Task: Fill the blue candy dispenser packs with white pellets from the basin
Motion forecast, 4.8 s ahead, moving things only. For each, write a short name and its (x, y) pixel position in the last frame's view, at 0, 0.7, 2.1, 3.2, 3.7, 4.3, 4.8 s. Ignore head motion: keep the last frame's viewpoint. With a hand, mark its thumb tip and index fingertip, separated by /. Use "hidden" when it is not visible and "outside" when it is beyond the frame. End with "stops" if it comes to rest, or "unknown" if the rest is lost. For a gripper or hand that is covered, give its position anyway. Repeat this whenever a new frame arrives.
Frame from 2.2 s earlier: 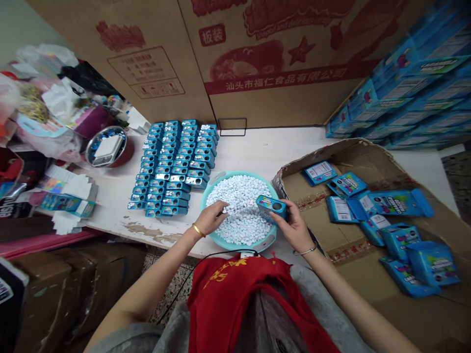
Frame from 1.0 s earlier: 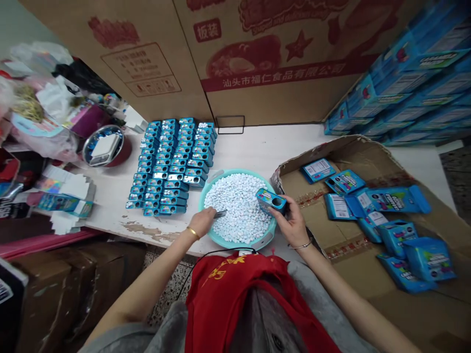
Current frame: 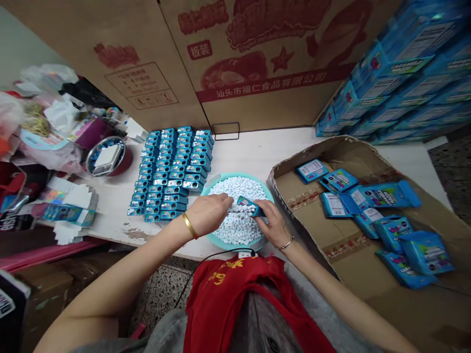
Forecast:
metal scoop: (237, 207) (225, 213) (237, 207) (204, 188) (225, 220) (232, 215) (230, 211)
blue candy dispenser pack: (249, 206) (271, 202) (243, 215) (191, 192) stops
blue candy dispenser pack: (339, 180) (339, 180) (339, 180) (329, 178) (333, 180) (341, 183) (263, 212)
left hand: (227, 212)/(229, 208) (223, 217)/(226, 215) (230, 231)/(230, 204) (195, 200)/(196, 195) (223, 226)/(226, 222) (232, 220)/(234, 213) (221, 220)/(224, 213)
right hand: (257, 215)/(252, 203) (270, 211)/(275, 199) (245, 225)/(245, 211) (319, 188)/(326, 172) unknown

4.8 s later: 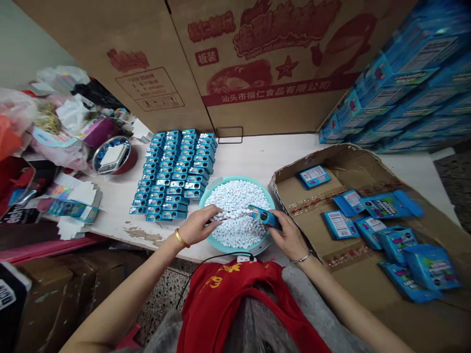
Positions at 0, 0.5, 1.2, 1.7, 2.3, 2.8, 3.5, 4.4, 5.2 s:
metal scoop: (231, 214) (246, 213) (234, 214) (233, 213) (232, 207) (231, 209) (244, 214) (233, 217) (244, 215)
blue candy dispenser pack: (263, 217) (256, 222) (257, 210) (262, 214) (256, 216) (267, 211) (254, 215) (270, 209) (254, 221)
left hand: (222, 223)/(225, 216) (233, 220)/(236, 223) (233, 220)/(235, 214) (224, 221)/(226, 215) (216, 212)/(220, 211) (230, 214)/(234, 209) (229, 218)/(232, 216) (234, 222)/(236, 216) (234, 223)/(234, 225)
right hand: (270, 226)/(269, 212) (262, 229)/(256, 216) (258, 219)/(264, 207) (269, 223)/(268, 211) (264, 226)/(262, 214) (270, 222)/(275, 211) (262, 225)/(258, 212) (272, 221)/(279, 210) (258, 228)/(256, 216)

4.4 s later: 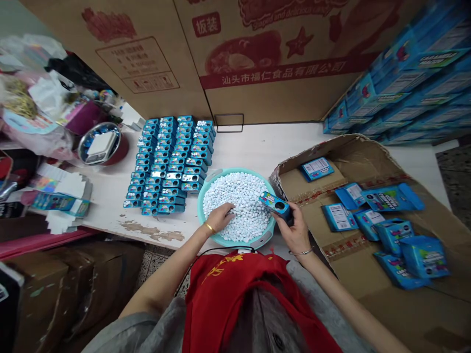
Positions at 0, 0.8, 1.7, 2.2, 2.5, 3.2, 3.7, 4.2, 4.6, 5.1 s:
metal scoop: (233, 211) (249, 212) (228, 217) (236, 220) (216, 208) (174, 184) (195, 183) (219, 193) (281, 223) (261, 232)
blue candy dispenser pack: (274, 204) (255, 214) (265, 211) (247, 224) (216, 216) (177, 191) (196, 188) (197, 196) stops
blue candy dispenser pack: (426, 257) (426, 257) (426, 257) (426, 257) (426, 257) (426, 257) (426, 257) (427, 241) (352, 269) (279, 289)
left hand: (235, 215)/(236, 209) (238, 220)/(237, 221) (224, 225)/(227, 219) (227, 237)/(229, 216) (207, 222)/(209, 211) (179, 196)/(175, 189) (197, 192)/(190, 180) (218, 207)/(211, 200) (284, 242)/(274, 241) (270, 258)/(259, 248)
right hand: (275, 215)/(282, 204) (261, 223)/(259, 210) (268, 221)/(270, 208) (252, 231)/(251, 217) (235, 224)/(242, 203) unknown

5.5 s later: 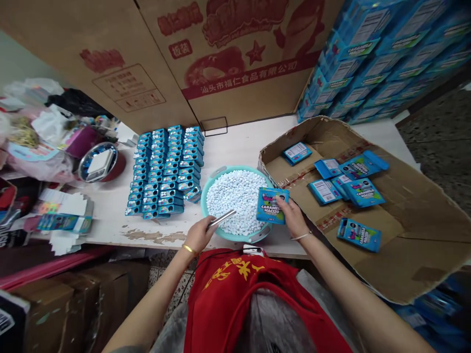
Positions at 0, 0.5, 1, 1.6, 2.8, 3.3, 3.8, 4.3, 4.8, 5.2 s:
metal scoop: (223, 218) (233, 210) (234, 201) (245, 198) (226, 210) (237, 205) (238, 199) (226, 192) (235, 199) (234, 198)
blue candy dispenser pack: (272, 205) (256, 203) (272, 198) (256, 203) (272, 197) (274, 197) (256, 202) (255, 202) (272, 200) (268, 202)
left hand: (219, 226)/(218, 223) (236, 215)/(235, 212) (230, 206)/(231, 199) (233, 203)/(236, 201) (222, 217)/(222, 215) (232, 210)/(232, 205) (231, 203)/(230, 198) (217, 197)/(216, 194) (236, 204)/(237, 198) (228, 203)/(228, 198)
right hand: (276, 199)/(270, 196) (256, 193)/(252, 194) (273, 208)/(279, 195) (259, 210)/(256, 199) (271, 207)/(279, 198) (273, 207)/(282, 197) (262, 209)/(259, 197) (261, 210)/(261, 198) (271, 208)/(278, 199) (268, 208)/(270, 197)

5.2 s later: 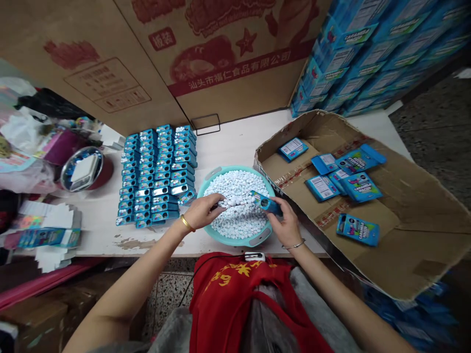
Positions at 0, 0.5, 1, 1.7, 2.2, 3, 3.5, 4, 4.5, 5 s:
metal scoop: (232, 203) (249, 204) (228, 206) (231, 206) (241, 206) (179, 207) (194, 189) (199, 200) (234, 206) (231, 207)
blue candy dispenser pack: (267, 204) (257, 207) (267, 203) (263, 206) (256, 211) (178, 217) (191, 199) (186, 201) (179, 204) (179, 204)
blue candy dispenser pack: (358, 229) (358, 229) (358, 229) (358, 229) (358, 229) (358, 229) (345, 221) (345, 223) (258, 218) (268, 206)
left hand: (226, 209)/(225, 203) (235, 206)/(236, 209) (226, 211)/(226, 208) (223, 211)/(223, 206) (228, 209)/(226, 210) (179, 221)/(175, 217) (191, 203)/(187, 192) (190, 211)/(192, 204) (234, 214)/(238, 210) (224, 212)/(226, 203)
right hand: (269, 212)/(270, 200) (260, 215)/(258, 203) (268, 212)/(272, 200) (264, 213)/(265, 201) (255, 216)/(256, 205) (353, 204)/(355, 197) (341, 231)/(341, 207) (344, 216)/(344, 197) (252, 211)/(256, 203) (267, 213)/(271, 200)

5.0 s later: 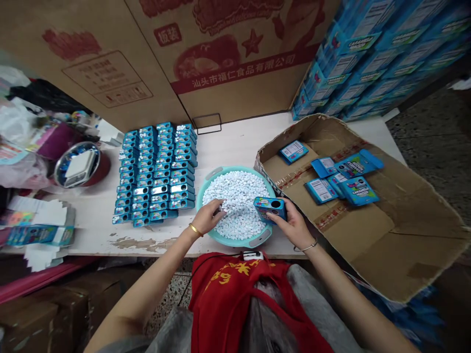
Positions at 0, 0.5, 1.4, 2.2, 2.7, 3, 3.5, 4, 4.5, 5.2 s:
metal scoop: (232, 207) (237, 201) (236, 201) (244, 204) (218, 206) (235, 203) (236, 204) (241, 197) (229, 196) (244, 204)
blue candy dispenser pack: (270, 207) (255, 204) (274, 204) (253, 205) (263, 201) (270, 201) (258, 204) (256, 206) (270, 203) (259, 205)
left hand: (225, 212)/(227, 203) (227, 208)/(234, 200) (232, 208)/(237, 203) (229, 205)/(231, 205) (208, 209)/(212, 208) (234, 210)/(237, 203) (226, 210)/(229, 205) (225, 199)/(227, 201) (227, 204)/(232, 199) (228, 208)/(233, 204)
right hand: (269, 214)/(273, 201) (259, 212)/(252, 199) (272, 211)/(277, 200) (259, 213)/(253, 200) (265, 210)/(266, 198) (270, 209)/(273, 198) (263, 212)/(258, 199) (261, 213)/(255, 200) (269, 212)/(272, 200) (264, 213)/(260, 200)

